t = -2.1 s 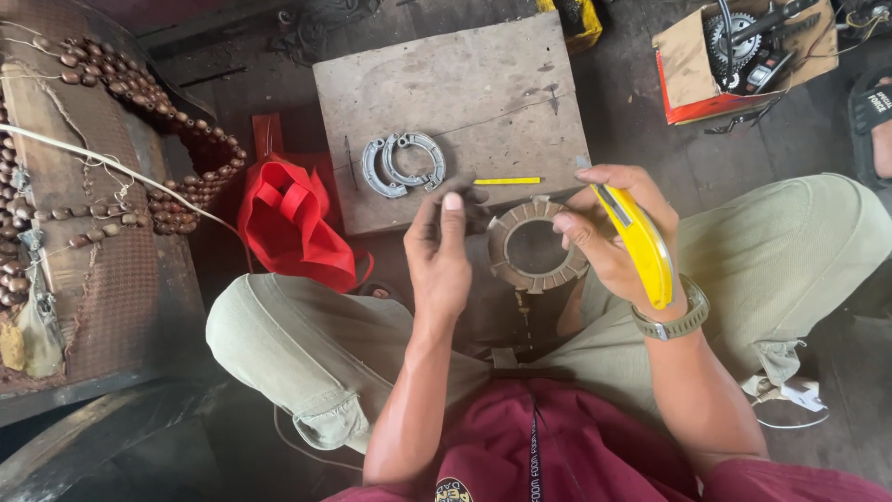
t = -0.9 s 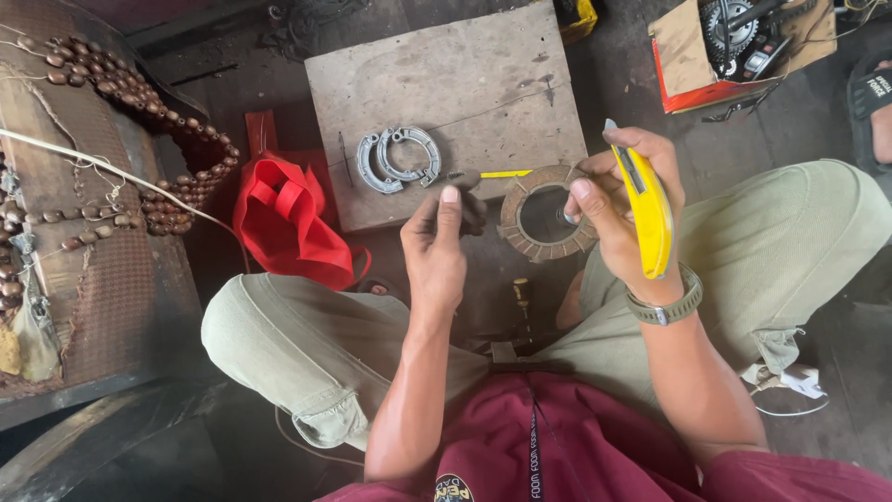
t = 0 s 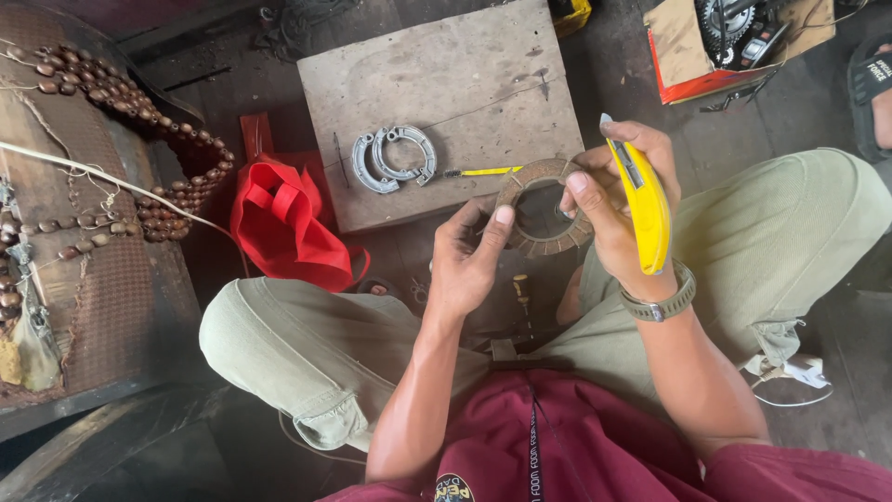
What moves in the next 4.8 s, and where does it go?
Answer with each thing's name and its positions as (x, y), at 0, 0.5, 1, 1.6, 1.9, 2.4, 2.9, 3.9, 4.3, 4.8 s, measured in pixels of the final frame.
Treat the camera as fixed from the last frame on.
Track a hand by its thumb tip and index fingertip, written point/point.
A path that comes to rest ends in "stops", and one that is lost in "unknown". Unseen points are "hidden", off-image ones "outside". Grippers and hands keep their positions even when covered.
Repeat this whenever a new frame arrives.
brown clutch friction ring: (545, 208) (526, 224) (527, 217) (539, 219) stops
large yellow utility knife: (643, 201) (617, 214) (615, 213) (632, 215) (629, 212) (631, 200) (630, 199) (621, 196) (618, 205) (639, 208)
left hand: (507, 209)/(517, 227) (506, 202)/(510, 192) (499, 194)/(505, 186) (516, 196)/(530, 202) (515, 197)/(525, 197) (513, 200)/(517, 177) (520, 203)/(515, 170) (514, 196)/(530, 186) (503, 204)/(533, 158) (494, 191)/(541, 187)
right hand: (575, 178)/(607, 130) (550, 199)/(572, 151) (548, 197)/(568, 148) (564, 194)/(586, 150) (564, 192)/(582, 150) (564, 182)/(580, 143) (564, 183)/(580, 142) (557, 183)/(571, 143) (554, 189)/(576, 144) (592, 166)/(624, 127)

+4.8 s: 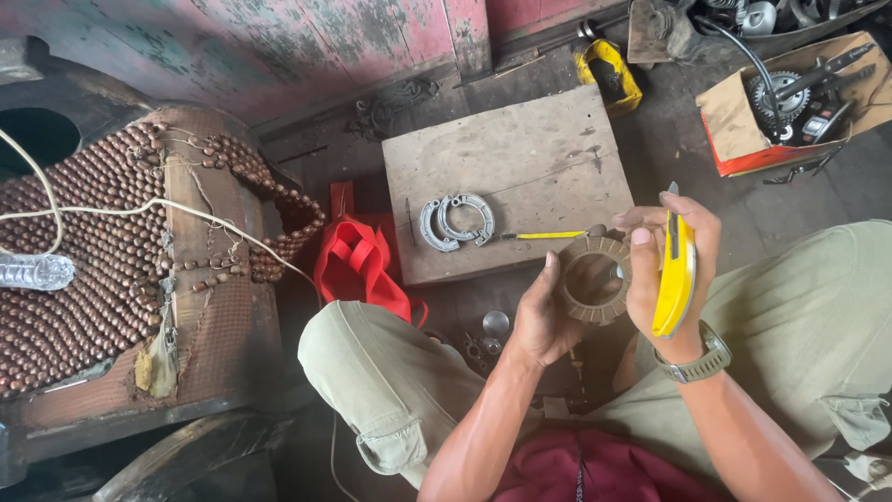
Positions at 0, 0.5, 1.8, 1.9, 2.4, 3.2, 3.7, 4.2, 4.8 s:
brown clutch friction ring: (594, 279) (587, 273) (560, 269) (561, 271) (563, 271) (565, 273) (561, 272) (562, 276) (558, 285)
large yellow utility knife: (676, 268) (704, 270) (639, 305) (638, 309) (612, 320) (607, 324) (605, 323) (603, 329) (594, 331)
left hand: (546, 249)/(592, 248) (521, 240)/(593, 221) (504, 242)/(562, 237) (505, 244)/(566, 237) (509, 244)/(580, 228) (509, 253)/(566, 236) (511, 242)/(579, 232) (512, 251)/(574, 234) (514, 260)/(565, 253)
right hand: (631, 230)/(659, 198) (681, 237)/(705, 191) (580, 272)/(603, 247) (578, 275)/(601, 250) (563, 281)/(582, 269) (566, 288)/(579, 278) (562, 288)/(578, 277) (561, 289)/(577, 281) (556, 286)/(570, 283)

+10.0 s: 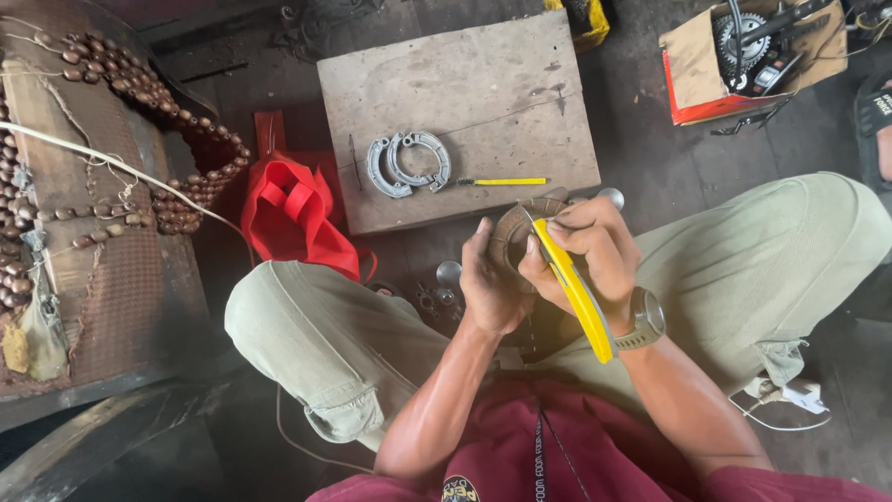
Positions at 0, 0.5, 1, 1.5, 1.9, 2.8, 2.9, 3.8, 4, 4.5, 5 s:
large yellow utility knife: (573, 286) (579, 284) (582, 283) (587, 279) (597, 278) (596, 279) (595, 280) (594, 284) (585, 285) (576, 291) (576, 293)
left hand: (475, 227)/(532, 214) (481, 217)/(532, 209) (485, 213)/(544, 207) (486, 204)/(552, 197) (492, 215)/(545, 208) (491, 227)/(538, 213) (491, 225)/(539, 213) (486, 221)/(536, 213) (478, 217)/(535, 210) (475, 220)/(543, 218) (473, 225)/(533, 229)
right hand: (531, 233)/(552, 235) (535, 232)/(556, 236) (539, 229)/(561, 234) (546, 224)/(567, 227) (550, 228)/(573, 229) (548, 232)/(570, 229) (548, 232)/(570, 228) (546, 234)/(568, 232) (541, 235)/(563, 233) (535, 238)/(552, 241) (534, 239)/(552, 240)

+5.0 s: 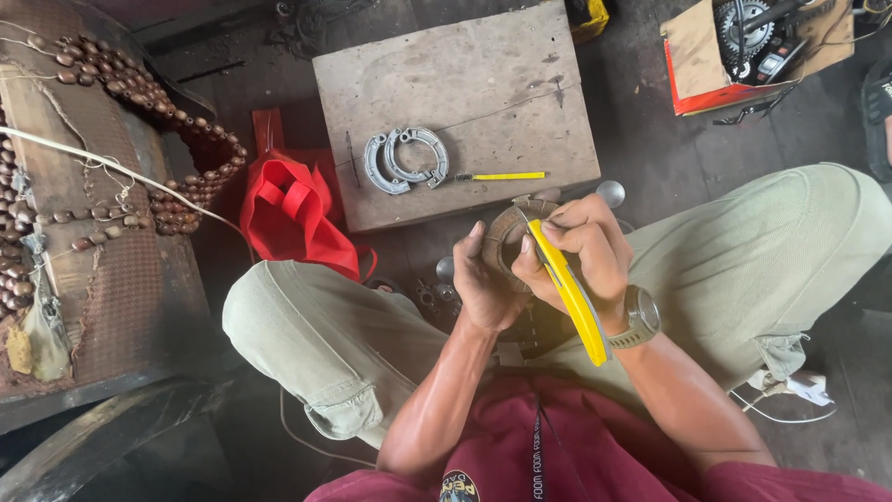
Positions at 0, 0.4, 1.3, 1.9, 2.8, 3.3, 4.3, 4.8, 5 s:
brown clutch friction ring: (525, 241) (526, 240) (527, 237) (539, 229) stops
large yellow utility knife: (570, 289) (568, 283) (574, 292) (584, 283) stops
left hand: (467, 221)/(527, 224) (472, 222)/(525, 223) (473, 209)/(525, 204) (482, 214)/(538, 197) (485, 208)/(538, 188) (482, 208)/(541, 192) (486, 198)/(550, 185) (478, 213)/(534, 200) (476, 210)/(536, 196)
right hand: (528, 235)/(546, 235) (528, 231)/(548, 234) (529, 234)/(549, 240) (543, 225)/(562, 231) (541, 223)/(561, 229) (539, 228)/(560, 231) stops

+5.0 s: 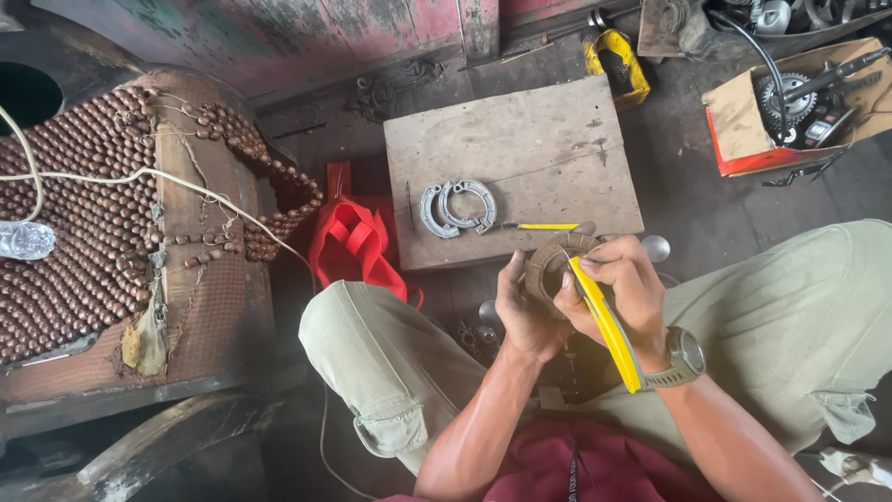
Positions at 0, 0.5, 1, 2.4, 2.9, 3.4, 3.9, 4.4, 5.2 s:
large yellow utility knife: (606, 321) (607, 321) (605, 326) (617, 324) (621, 335) (605, 331) (605, 330) (605, 336) (604, 327)

